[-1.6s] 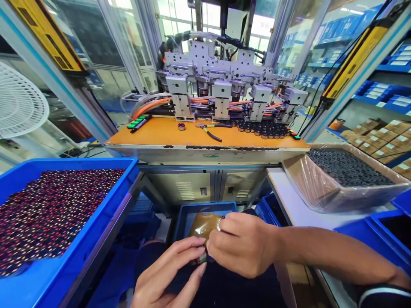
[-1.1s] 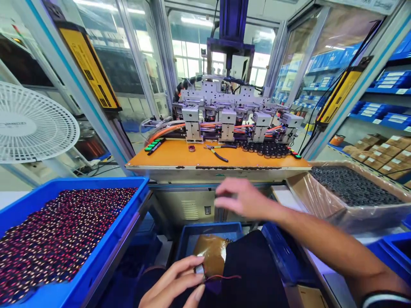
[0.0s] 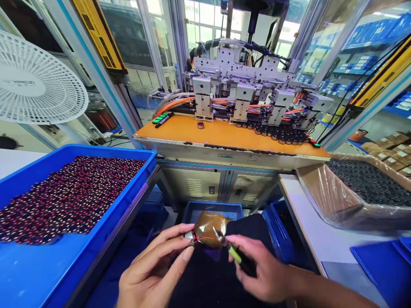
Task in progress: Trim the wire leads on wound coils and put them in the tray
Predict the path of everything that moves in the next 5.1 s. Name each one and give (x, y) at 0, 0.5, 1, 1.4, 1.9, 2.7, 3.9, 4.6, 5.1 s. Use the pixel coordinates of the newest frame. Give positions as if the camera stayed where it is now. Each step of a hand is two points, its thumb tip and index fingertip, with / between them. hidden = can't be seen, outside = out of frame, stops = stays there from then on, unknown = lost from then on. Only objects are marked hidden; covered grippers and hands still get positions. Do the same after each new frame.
wound coil with red wire: (191, 238) (195, 241) (195, 241) (194, 247) (194, 249) (192, 249) (14, 276) (30, 255) hidden
green and black cutting pliers: (235, 254) (227, 271) (227, 266) (233, 264) (228, 274) (225, 273) (228, 132) (227, 131) (225, 131)
left hand: (188, 252)/(193, 245) (192, 255)/(199, 247) (192, 254)/(199, 246) (186, 262)/(177, 259) (184, 265)/(173, 264) (182, 265)/(174, 263) (32, 270)/(28, 265) (49, 248)/(43, 239) (119, 182)/(105, 165)
right hand: (241, 271)/(225, 238) (233, 303)/(211, 254) (230, 287)/(213, 272) (238, 300)/(220, 252) outside/(212, 264) outside/(216, 301) (226, 134)/(230, 129) (225, 133)/(229, 129) (223, 134)/(227, 132)

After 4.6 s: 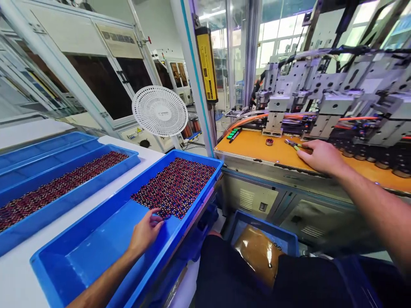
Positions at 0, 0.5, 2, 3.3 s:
green and black cutting pliers: (299, 149) (295, 149) (321, 158) (321, 158)
wound coil with red wire: (269, 142) (269, 142) (286, 299) (295, 306)
left hand: (165, 219)/(162, 211) (208, 187)/(200, 170) (289, 307)/(272, 260) unknown
right hand: (299, 151)/(302, 147) (297, 152)/(302, 151) outside outside

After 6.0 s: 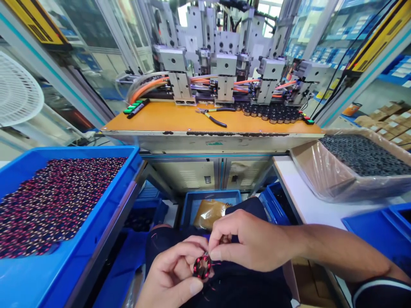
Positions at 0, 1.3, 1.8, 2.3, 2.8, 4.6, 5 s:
wound coil with red wire: (202, 268) (197, 281) (202, 261) (201, 250) (199, 288) hidden hidden
left hand: (208, 279)/(203, 259) (200, 307)/(207, 270) (209, 282)/(205, 240) (200, 281)/(198, 258) (189, 295)/(211, 272) unknown
right hand: (210, 258)/(210, 265) (207, 290)/(208, 278) (215, 263)/(213, 266) (216, 250)/(215, 255) (209, 288)/(214, 286) unknown

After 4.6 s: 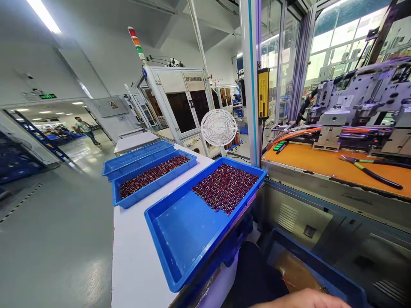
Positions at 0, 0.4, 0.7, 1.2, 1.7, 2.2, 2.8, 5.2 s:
wound coil with red wire: hidden hidden hidden (350, 302) (355, 304) (349, 299) (357, 292) (315, 260)

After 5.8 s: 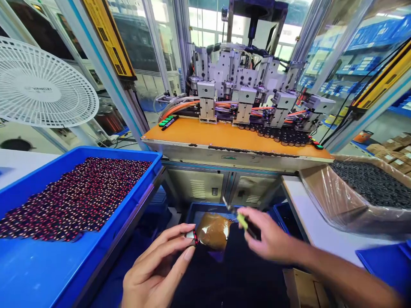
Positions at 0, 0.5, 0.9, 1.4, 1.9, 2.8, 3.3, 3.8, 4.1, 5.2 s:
green and black cutting pliers: (243, 221) (231, 271) (232, 267) (232, 260) (236, 269) (231, 269) (231, 251) (216, 132) (203, 131) (197, 130)
wound coil with red wire: (192, 238) (198, 238) (199, 238) (200, 238) (200, 244) (198, 245) (194, 245) (92, 261) (31, 266) hidden
left hand: (190, 252)/(194, 244) (194, 250)/(202, 242) (194, 251)/(200, 243) (194, 250)/(202, 242) (191, 259)/(185, 252) (192, 261)/(184, 253) (192, 254)/(185, 242) (58, 265)/(84, 254) (42, 264)/(44, 257) unknown
right hand: (248, 235)/(234, 216) outside/(215, 257) (235, 307)/(213, 278) (238, 293)/(224, 283) outside/(219, 259) (237, 307)/(215, 289) (233, 283)/(215, 254) (214, 142)/(209, 127) (196, 132)/(202, 128) (394, 215)/(378, 209)

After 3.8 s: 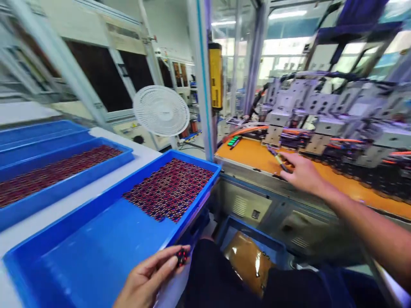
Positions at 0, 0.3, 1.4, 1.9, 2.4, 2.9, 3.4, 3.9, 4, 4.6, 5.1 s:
green and black cutting pliers: (281, 161) (264, 155) (257, 153) hidden hidden hidden hidden hidden hidden hidden hidden
wound coil with red wire: (182, 256) (145, 235) hidden hidden hidden hidden hidden hidden hidden hidden hidden
left hand: (169, 251)/(175, 244) (150, 237)/(150, 231) unknown
right hand: (281, 172)/(277, 156) (260, 157)/(263, 152) outside unknown

